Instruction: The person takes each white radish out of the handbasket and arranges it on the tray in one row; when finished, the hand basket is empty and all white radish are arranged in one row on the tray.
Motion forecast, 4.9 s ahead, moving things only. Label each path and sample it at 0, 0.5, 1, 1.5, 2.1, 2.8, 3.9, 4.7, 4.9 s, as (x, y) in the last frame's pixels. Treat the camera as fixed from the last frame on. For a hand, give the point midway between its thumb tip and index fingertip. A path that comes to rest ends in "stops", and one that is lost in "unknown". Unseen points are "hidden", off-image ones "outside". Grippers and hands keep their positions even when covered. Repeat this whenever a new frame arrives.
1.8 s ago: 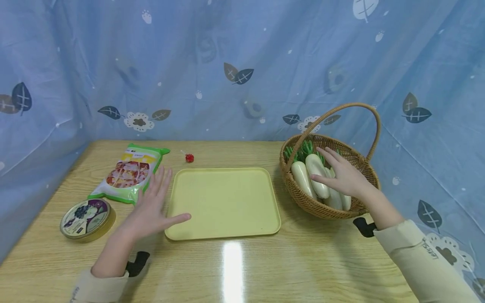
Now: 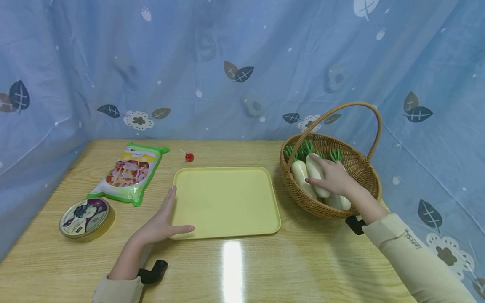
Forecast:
white radish with green top: (316, 174) (316, 175) (316, 176) (318, 175) (326, 172) (333, 181) (320, 197) (300, 204) (290, 206)
right hand: (311, 167) (310, 167) (313, 168) (315, 166) (324, 161) (329, 171) (315, 188) (295, 196) (286, 199)

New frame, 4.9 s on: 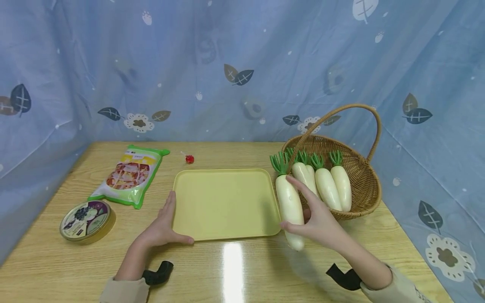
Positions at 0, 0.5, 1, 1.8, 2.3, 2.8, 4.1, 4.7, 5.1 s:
white radish with green top: (289, 209) (269, 212) (255, 211) (242, 208) (233, 208) (225, 208) (188, 209) (182, 209) (184, 208)
right hand: (286, 201) (263, 206) (250, 204) (237, 201) (229, 202) (220, 202) (180, 205) (174, 205) (181, 203)

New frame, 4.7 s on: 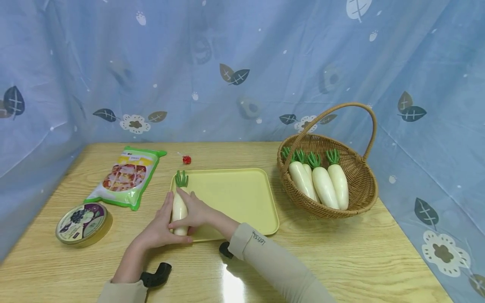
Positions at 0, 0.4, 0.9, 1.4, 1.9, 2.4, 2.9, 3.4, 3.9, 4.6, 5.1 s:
right hand: (172, 207) (178, 204) (189, 204) (202, 201) (219, 205) (245, 199) (281, 188) (307, 177) (320, 169) (326, 172) (323, 176)

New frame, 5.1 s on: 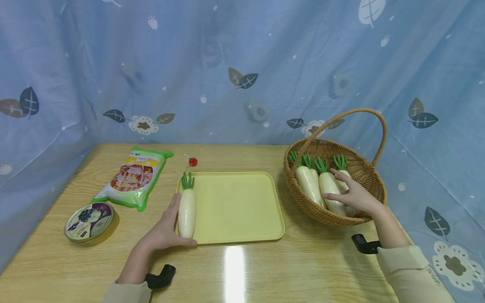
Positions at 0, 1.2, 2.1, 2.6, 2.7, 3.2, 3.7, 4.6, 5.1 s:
white radish with green top: (330, 192) (331, 192) (339, 185) (342, 184) (342, 185) (343, 189) (339, 200) (319, 213) (309, 217)
right hand: (331, 182) (329, 186) (340, 172) (342, 169) (343, 169) (344, 173) (336, 183) (316, 196) (307, 201)

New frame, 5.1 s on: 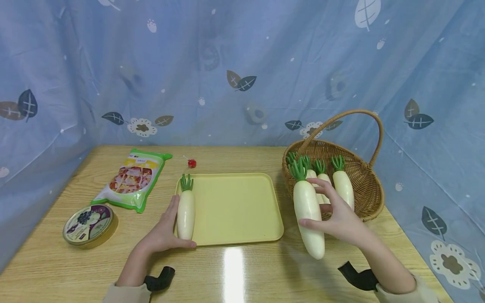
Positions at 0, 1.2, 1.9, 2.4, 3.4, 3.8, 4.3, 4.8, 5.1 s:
white radish with green top: (308, 215) (283, 214) (267, 217) (256, 216) (240, 214) (231, 217) (222, 217) (217, 215) (214, 216)
right hand: (306, 201) (279, 201) (263, 205) (253, 204) (236, 204) (227, 206) (217, 207) (212, 205) (209, 205)

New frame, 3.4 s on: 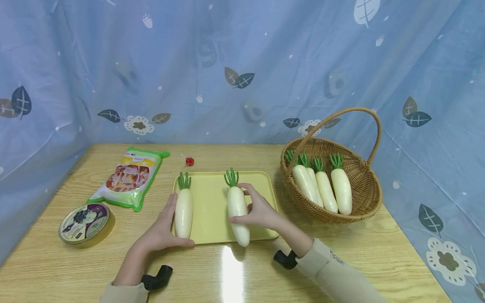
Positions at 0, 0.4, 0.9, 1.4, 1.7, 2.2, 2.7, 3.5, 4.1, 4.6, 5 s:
white radish with green top: (238, 213) (229, 215) (221, 215) (215, 214) (212, 215) (204, 213) stops
right hand: (234, 203) (225, 205) (216, 206) (210, 204) (207, 204) (200, 202) (197, 203) (196, 203) (201, 199) (210, 193) (221, 189)

